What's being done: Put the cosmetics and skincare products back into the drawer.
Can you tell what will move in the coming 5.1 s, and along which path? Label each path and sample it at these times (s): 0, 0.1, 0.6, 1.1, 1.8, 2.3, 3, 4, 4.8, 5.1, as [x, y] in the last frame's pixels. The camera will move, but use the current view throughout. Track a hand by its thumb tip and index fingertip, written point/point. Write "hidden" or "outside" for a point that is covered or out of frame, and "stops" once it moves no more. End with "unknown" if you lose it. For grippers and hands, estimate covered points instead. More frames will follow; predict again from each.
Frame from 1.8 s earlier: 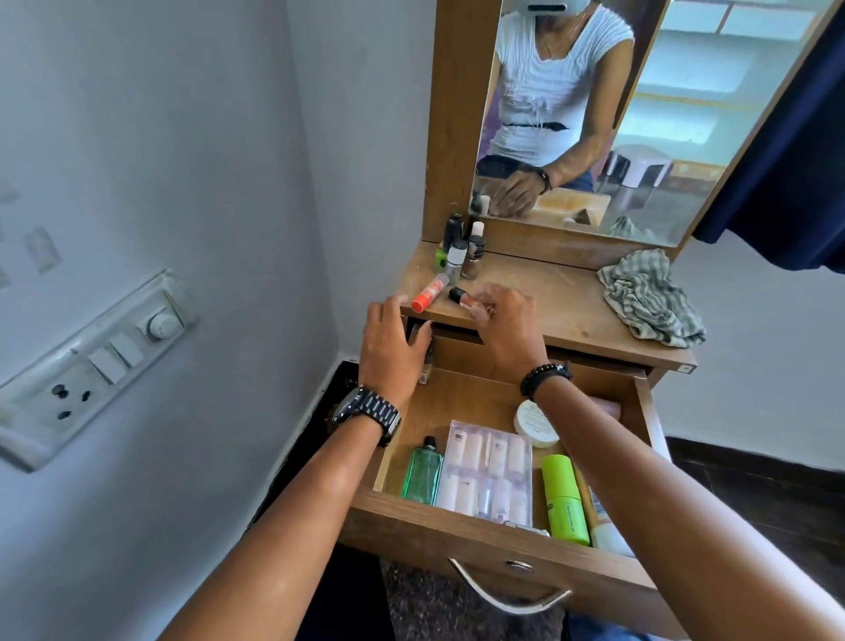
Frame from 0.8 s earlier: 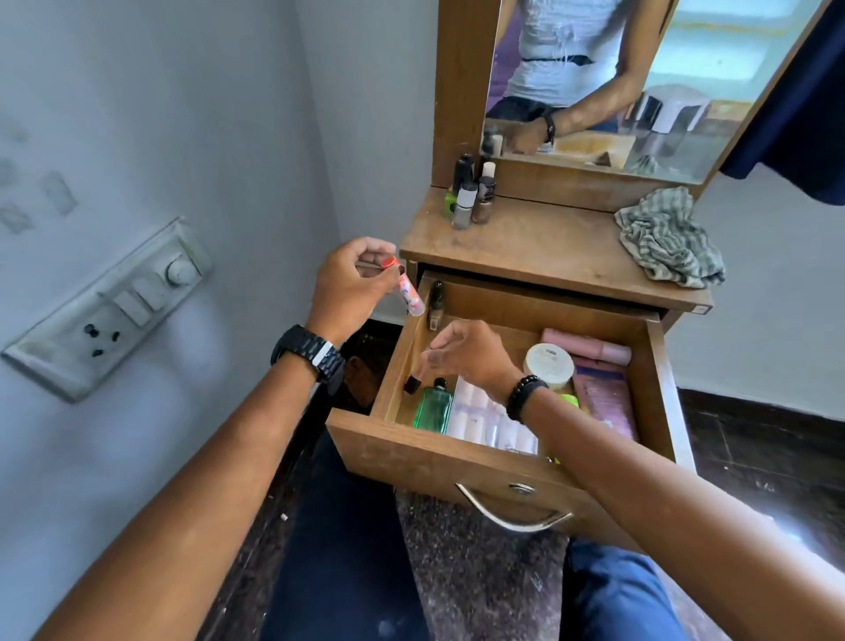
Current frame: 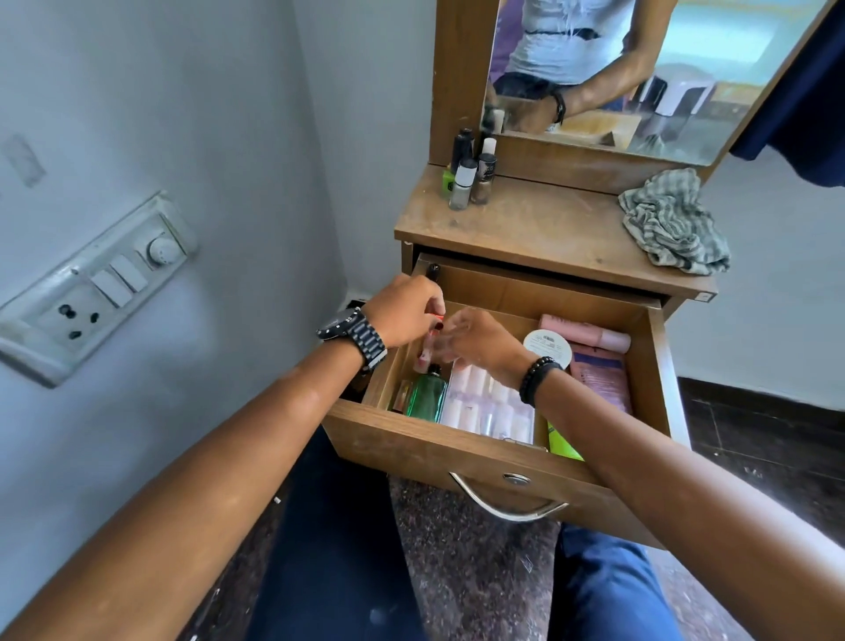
pink lip balm with orange cap: [429, 344] [425, 348] [420, 352] stops
clear nail polish with white-wrapped cap: [462, 185] [462, 185] [462, 185] [462, 185] [469, 180] [462, 221] [451, 292] stops
brown nail polish with black cap: [482, 182] [482, 182] [482, 182] [482, 182] [486, 185] [495, 241] [464, 293] stops
green nail polish with black cap: [449, 178] [449, 178] [449, 178] [449, 178] [449, 178] [449, 178] [449, 178] [449, 178] [456, 192] [449, 291]
dark nail polish with pale pink cap: [488, 151] [488, 151] [488, 151] [488, 151] [488, 151] [488, 151] [488, 151] [488, 151] [516, 178] [497, 278]
left hand: [442, 316]/[443, 312] [440, 317]/[442, 315] [424, 328]/[419, 325] [435, 223]/[446, 212] [475, 187]/[472, 159] [467, 219]/[461, 193] [455, 277]/[456, 272] [468, 139]/[464, 100] [468, 163]/[460, 134] [461, 270]/[461, 253]
right hand: [430, 346]/[441, 342] [419, 347]/[434, 341] [415, 355]/[426, 349] [458, 259]/[460, 257] [481, 181]/[485, 169] [500, 232]/[502, 212] [468, 293]/[469, 284] [508, 163]/[504, 144] [524, 164]/[535, 155] [504, 260]/[511, 255]

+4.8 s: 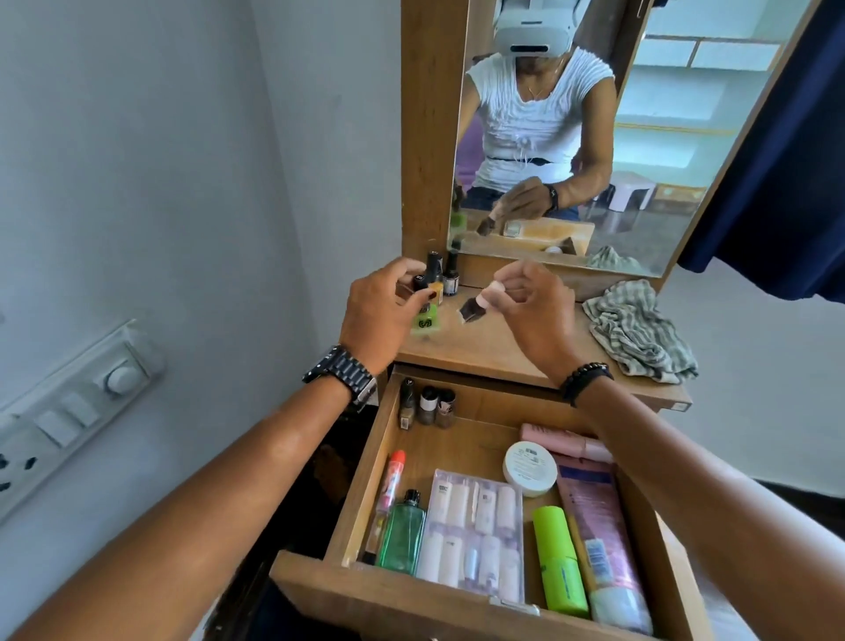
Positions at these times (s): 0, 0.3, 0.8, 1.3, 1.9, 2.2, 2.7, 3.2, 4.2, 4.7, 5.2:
green nail polish with black cap: [425, 312] [423, 411] [410, 428] stops
dark nail polish with pale pink cap: [481, 303] [468, 403] [436, 427] [432, 420] stops
yellow-orange nail polish with black cap: [434, 282] [434, 282] [434, 282] [434, 282] [434, 282] [434, 283] [439, 286] [447, 420] [418, 438] stops
black nail polish with white label: [450, 276] [450, 276] [450, 276] [450, 276] [450, 276] [450, 276] [463, 294] [486, 402] [442, 448] stops
left hand: [434, 289]/[425, 263] [432, 392]/[432, 374] [409, 414]/[412, 398] [410, 411]/[413, 387] [435, 287]/[432, 261] [433, 270]/[432, 236] [446, 275]/[435, 257] [463, 396]/[445, 384] [419, 425]/[418, 409] [412, 433]/[416, 402] [418, 302]/[418, 281]
right hand: [487, 288]/[497, 279] [475, 381]/[482, 377] [442, 417]/[434, 415] [454, 418]/[442, 406] [467, 283]/[459, 271] [463, 270]/[459, 241] [468, 271]/[472, 259] [493, 368]/[494, 360] [442, 427]/[447, 425] [453, 434]/[439, 421] [458, 312]/[447, 299]

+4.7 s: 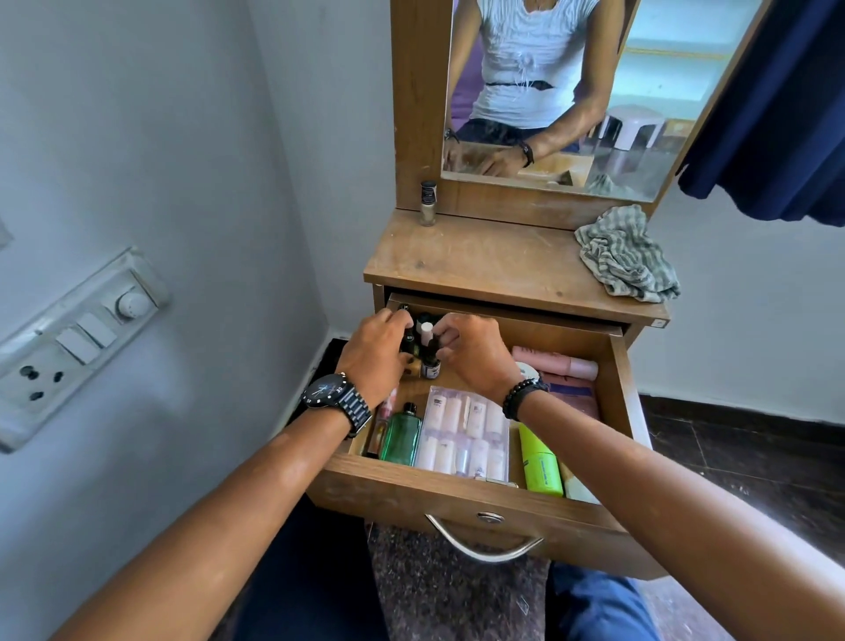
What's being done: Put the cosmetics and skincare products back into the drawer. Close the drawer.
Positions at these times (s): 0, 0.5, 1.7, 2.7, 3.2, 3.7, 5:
beige nail polish with dark cap: [428, 204] [428, 204] [464, 330] [446, 343] [446, 343] hidden hidden
wooden drawer with metal handle: [492, 432] [492, 432] [492, 432] [492, 432] [492, 406] [494, 344] [493, 327]
left hand: [408, 351]/[411, 324] [412, 227]/[411, 207] [423, 362]/[414, 308] [444, 420]/[437, 375] [455, 412]/[438, 365] [487, 379]/[471, 281] [490, 316]/[499, 285]
right hand: [446, 352]/[433, 341] [450, 238]/[440, 225] [458, 342]/[466, 329] [473, 381]/[485, 337] [511, 495]/[544, 394] [512, 375]/[549, 296] [548, 315]/[540, 284]

